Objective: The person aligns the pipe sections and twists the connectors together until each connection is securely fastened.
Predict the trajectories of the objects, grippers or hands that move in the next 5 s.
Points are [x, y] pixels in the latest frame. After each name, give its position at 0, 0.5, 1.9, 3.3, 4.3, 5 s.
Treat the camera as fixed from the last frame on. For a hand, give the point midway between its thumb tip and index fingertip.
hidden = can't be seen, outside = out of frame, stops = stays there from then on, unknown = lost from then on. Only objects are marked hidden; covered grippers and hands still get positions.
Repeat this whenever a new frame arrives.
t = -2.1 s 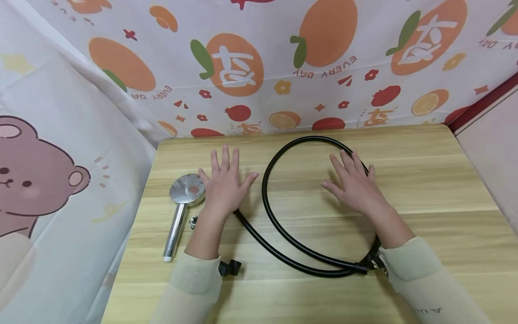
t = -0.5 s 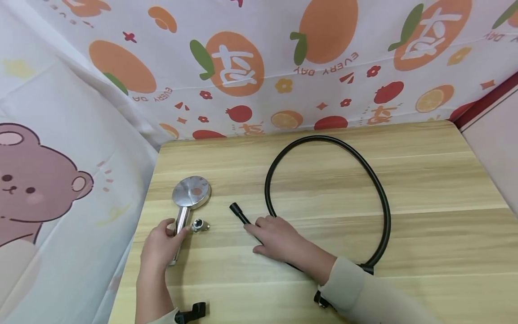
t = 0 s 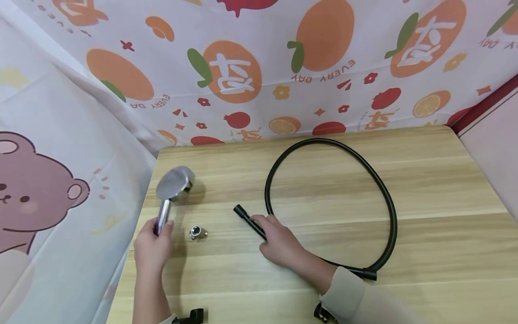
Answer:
chrome handheld shower head: [168, 198] [196, 168] [222, 166] stops
black shower hose: [360, 158] [366, 155] [358, 144] stops
left hand: [151, 221] [192, 186] [219, 172] [221, 170] [231, 173] [233, 174]
right hand: [245, 231] [250, 217] [253, 196] [249, 202] stops

